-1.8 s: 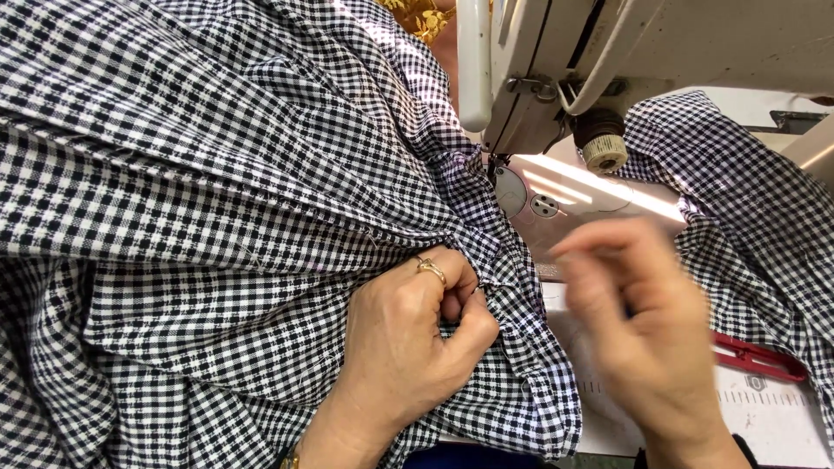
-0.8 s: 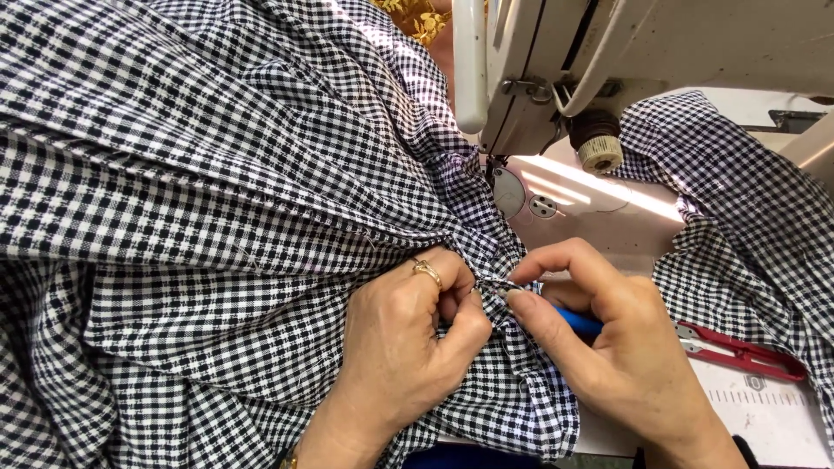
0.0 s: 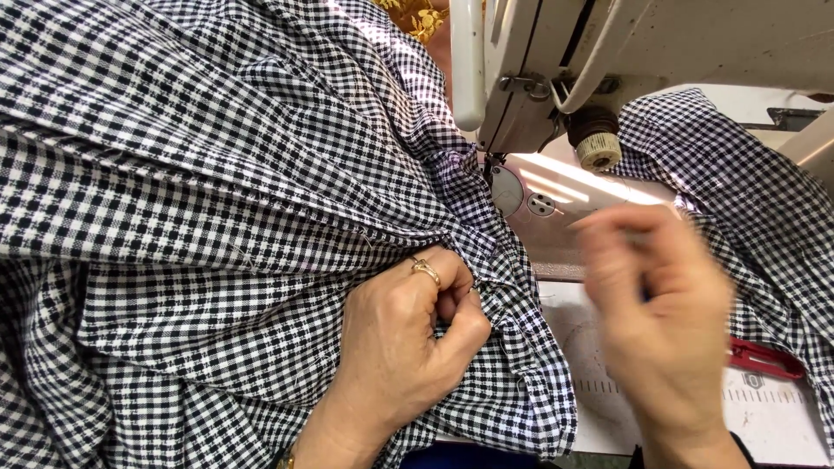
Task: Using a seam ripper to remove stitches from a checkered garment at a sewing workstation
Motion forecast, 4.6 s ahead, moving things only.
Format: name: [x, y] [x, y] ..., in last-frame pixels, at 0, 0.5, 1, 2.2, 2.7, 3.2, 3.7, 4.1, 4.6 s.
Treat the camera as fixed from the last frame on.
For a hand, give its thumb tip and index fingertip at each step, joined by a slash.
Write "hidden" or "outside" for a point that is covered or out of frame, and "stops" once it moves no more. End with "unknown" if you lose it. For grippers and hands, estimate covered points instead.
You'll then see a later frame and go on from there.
blue seam ripper: [560, 301] [555, 291] [565, 311] [561, 310] [560, 308] [562, 311] [561, 289] [561, 270] [540, 277]
right hand: [589, 234]/[583, 236] [510, 290]/[508, 280] [511, 295]/[517, 295] [509, 295]/[525, 295] [506, 292]/[519, 295] [513, 296]/[525, 303] [587, 245]/[581, 245] [512, 272]/[511, 261] [503, 286]/[500, 285]

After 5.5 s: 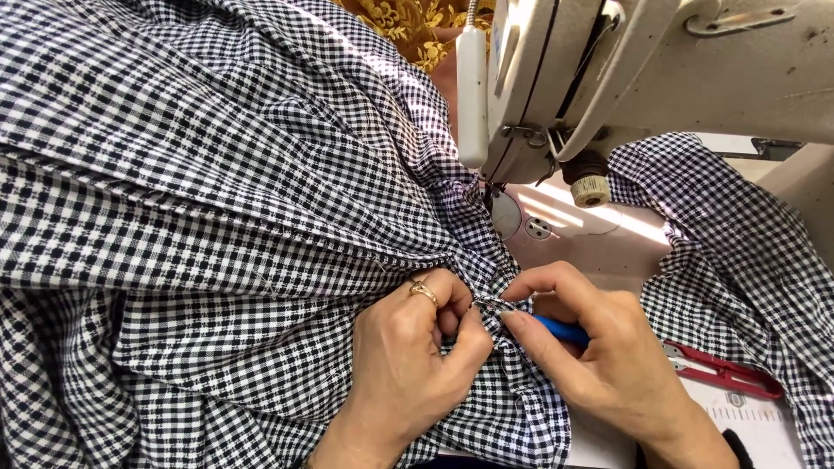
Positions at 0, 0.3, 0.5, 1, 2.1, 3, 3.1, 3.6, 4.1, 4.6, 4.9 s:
blue seam ripper: [554, 327] [552, 325] [552, 325] [552, 326] [551, 327] [548, 316] [547, 315] [545, 309] [557, 329] [631, 298] [545, 327]
right hand: [510, 320]/[508, 303] [509, 320]/[512, 306] [511, 318]/[511, 307] [511, 320]/[512, 308] [510, 321]/[509, 310] [573, 269]/[566, 263] [598, 257]/[587, 254] [505, 310]/[505, 291] [514, 317]/[517, 308] [590, 251]/[601, 238] [499, 326]/[509, 302]

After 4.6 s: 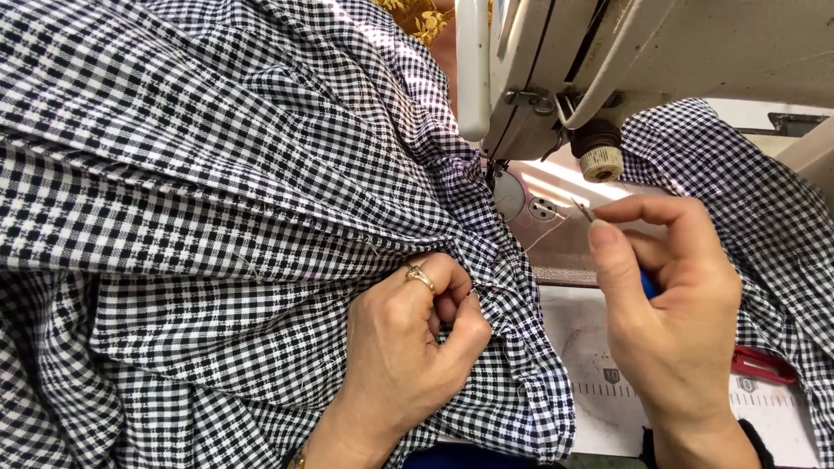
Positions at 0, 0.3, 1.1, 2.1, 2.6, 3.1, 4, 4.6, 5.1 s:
blue seam ripper: [644, 280] [552, 312] [565, 312] [543, 290] [550, 290] [563, 310] [542, 294] [560, 309] [570, 308]
right hand: [601, 231]/[613, 217] [503, 311]/[513, 285] [515, 299]/[522, 293] [497, 298]/[498, 281] [507, 291]/[508, 286] [515, 301]/[527, 299] [494, 297]/[497, 286] [510, 298]/[521, 293] [516, 288]/[522, 283]

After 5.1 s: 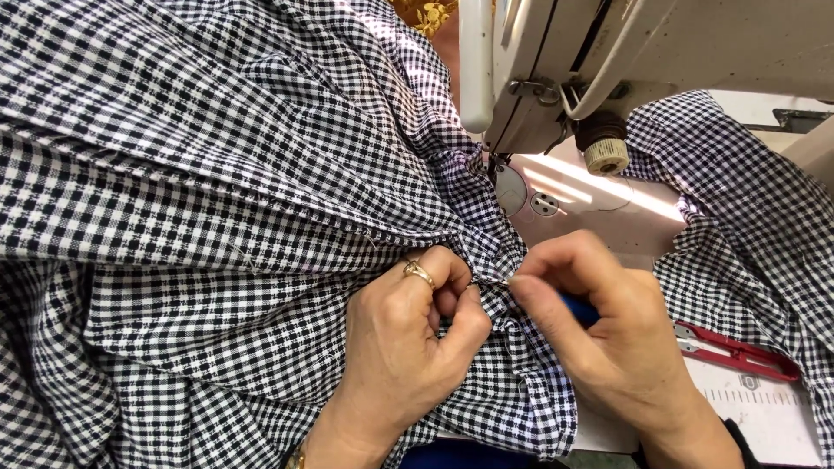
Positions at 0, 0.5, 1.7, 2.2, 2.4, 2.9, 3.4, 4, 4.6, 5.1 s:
blue seam ripper: [573, 306] [565, 309] [549, 287] [548, 292] [569, 284] [550, 290] [556, 306] [553, 305] [562, 295] [570, 287]
right hand: [519, 286]/[525, 281] [514, 295]/[525, 291] [501, 285]/[503, 280] [507, 293]/[501, 277] [519, 279]/[524, 275] [502, 293]/[499, 271] [508, 300]/[519, 288] [507, 297]/[520, 295] [632, 216]/[634, 228] [523, 282]/[529, 265]

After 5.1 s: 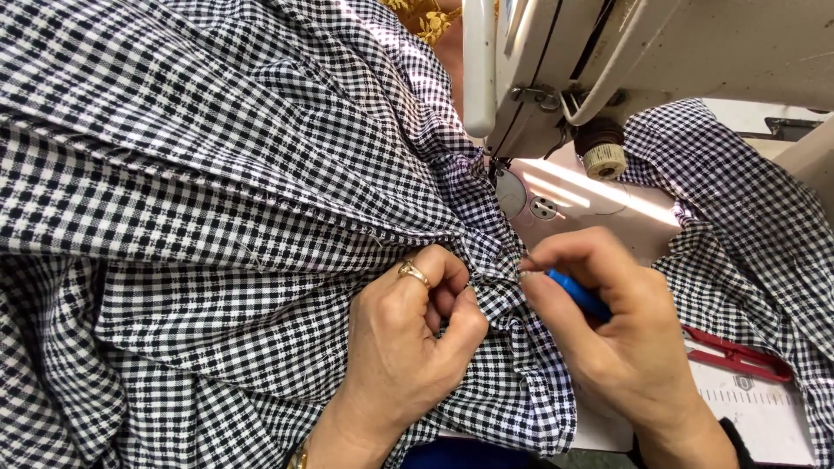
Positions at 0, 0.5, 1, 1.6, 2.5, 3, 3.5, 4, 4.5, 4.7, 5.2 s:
blue seam ripper: [572, 288] [561, 307] [637, 297] [550, 307] [603, 308] [552, 308] [557, 308] [563, 316] [586, 288] [549, 306] [757, 272]
right hand: [526, 283]/[532, 267] [513, 294]/[524, 289] [580, 247]/[577, 249] [508, 294]/[521, 291] [558, 263]/[535, 250] [513, 294]/[518, 285] [513, 289]/[519, 277] [515, 298]/[524, 295] [538, 278]/[544, 256] [495, 293]/[496, 270] [666, 249]/[673, 254]

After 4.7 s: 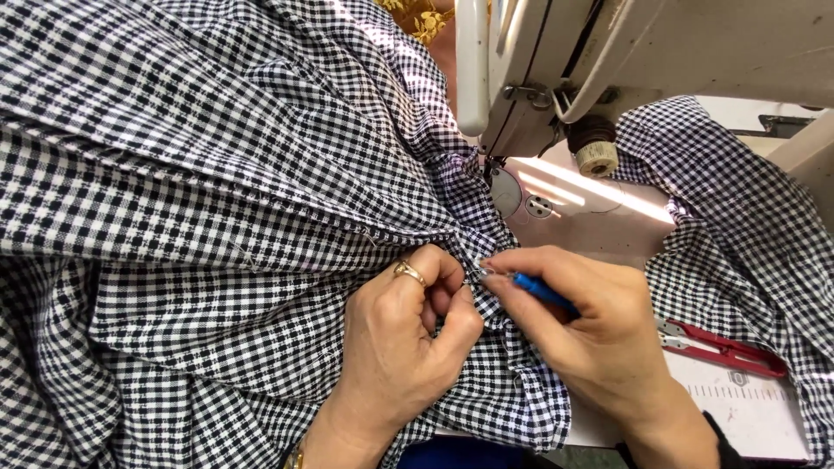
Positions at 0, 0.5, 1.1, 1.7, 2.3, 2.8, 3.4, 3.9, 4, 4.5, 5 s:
blue seam ripper: [536, 288] [741, 259] [690, 258] [629, 289] [817, 402] [817, 402] [817, 402] [817, 402] [817, 402] hidden hidden
black-and-white checkered garment: [268, 223] [273, 220] [258, 219] [233, 232] [204, 255] [151, 240] [179, 205] [177, 210] [167, 215] [144, 226] [152, 209]
left hand: [460, 294]/[457, 301] [465, 290]/[457, 301] [465, 292]/[458, 305] [459, 283]/[467, 257] [246, 198]/[266, 177] [77, 221]/[96, 196] [376, 349]/[427, 284] [208, 366]/[246, 328] [206, 370]/[248, 332] [240, 358]/[248, 322] [260, 318]/[290, 296]
right hand: [490, 286]/[491, 264] [658, 242]/[665, 247] [607, 241]/[605, 231] [601, 261]/[613, 219] [523, 457]/[518, 350] [561, 325]/[564, 307] [545, 327]/[545, 298] [578, 278]/[550, 281] [560, 285]/[528, 275] [502, 311]/[475, 288] [568, 295]/[546, 278]

